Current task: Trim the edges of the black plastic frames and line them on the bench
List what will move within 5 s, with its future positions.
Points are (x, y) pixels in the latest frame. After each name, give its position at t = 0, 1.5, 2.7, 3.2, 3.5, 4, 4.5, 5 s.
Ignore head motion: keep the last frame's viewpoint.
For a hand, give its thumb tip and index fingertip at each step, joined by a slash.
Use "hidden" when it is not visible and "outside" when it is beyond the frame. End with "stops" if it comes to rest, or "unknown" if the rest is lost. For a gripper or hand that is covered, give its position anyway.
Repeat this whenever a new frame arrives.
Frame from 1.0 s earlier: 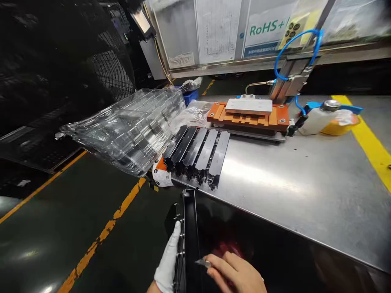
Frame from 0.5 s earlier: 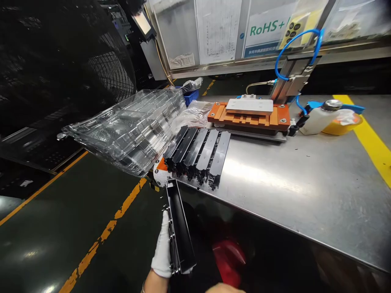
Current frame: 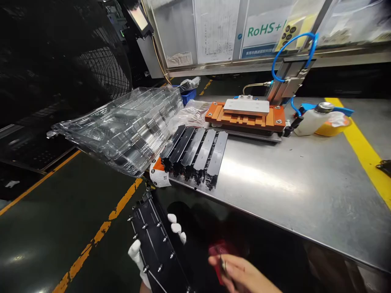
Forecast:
black plastic frame: (159, 248) (207, 263) (201, 247) (203, 248) (202, 250) (201, 244) (179, 241) (180, 241)
metal utility knife: (224, 267) hidden hidden hidden hidden (234, 257) (220, 256) (230, 255)
left hand: (137, 240)/(167, 215) (197, 267)/(199, 237) (188, 259)/(196, 226) (191, 256)/(194, 227) (193, 261)/(194, 227) (189, 253)/(194, 225) (177, 243)/(199, 222) (180, 243)/(200, 222)
right hand: (223, 252)/(214, 257) (237, 238)/(229, 247) unknown

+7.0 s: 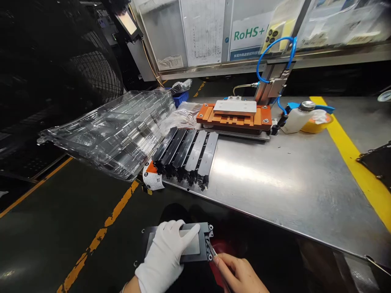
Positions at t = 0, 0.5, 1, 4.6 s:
left hand: (176, 251)/(197, 225) (174, 249)/(196, 224) (170, 241)/(175, 225) (176, 234)/(182, 228)
right hand: (213, 253)/(220, 280) (213, 253)/(217, 277) (214, 250)/(209, 258) (202, 273)/(209, 266)

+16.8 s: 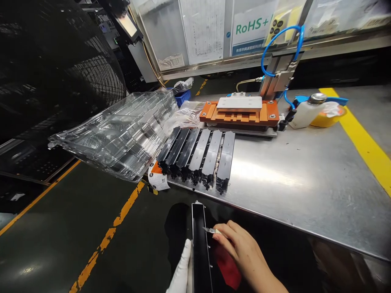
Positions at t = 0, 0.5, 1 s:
black plastic frame: (200, 248) (203, 256) (195, 259)
metal utility knife: (215, 232) (216, 232) (229, 228)
left hand: (193, 242)/(201, 239) (196, 254)/(205, 254) (185, 252)/(193, 250)
right hand: (215, 235)/(213, 236) (217, 236)/(216, 239) (234, 229)/(229, 230)

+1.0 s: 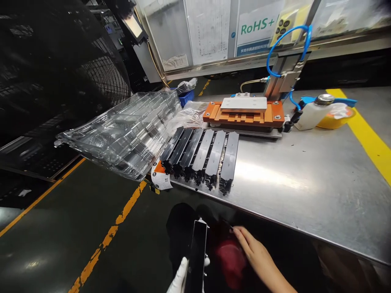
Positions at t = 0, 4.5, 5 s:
black plastic frame: (197, 257) (191, 245) (175, 231)
metal utility knife: (231, 228) (209, 249) (218, 245)
left hand: (186, 250)/(194, 249) (179, 235)/(186, 232) (166, 220)/(175, 219)
right hand: (236, 229)/(231, 230) (213, 254)/(205, 241) unknown

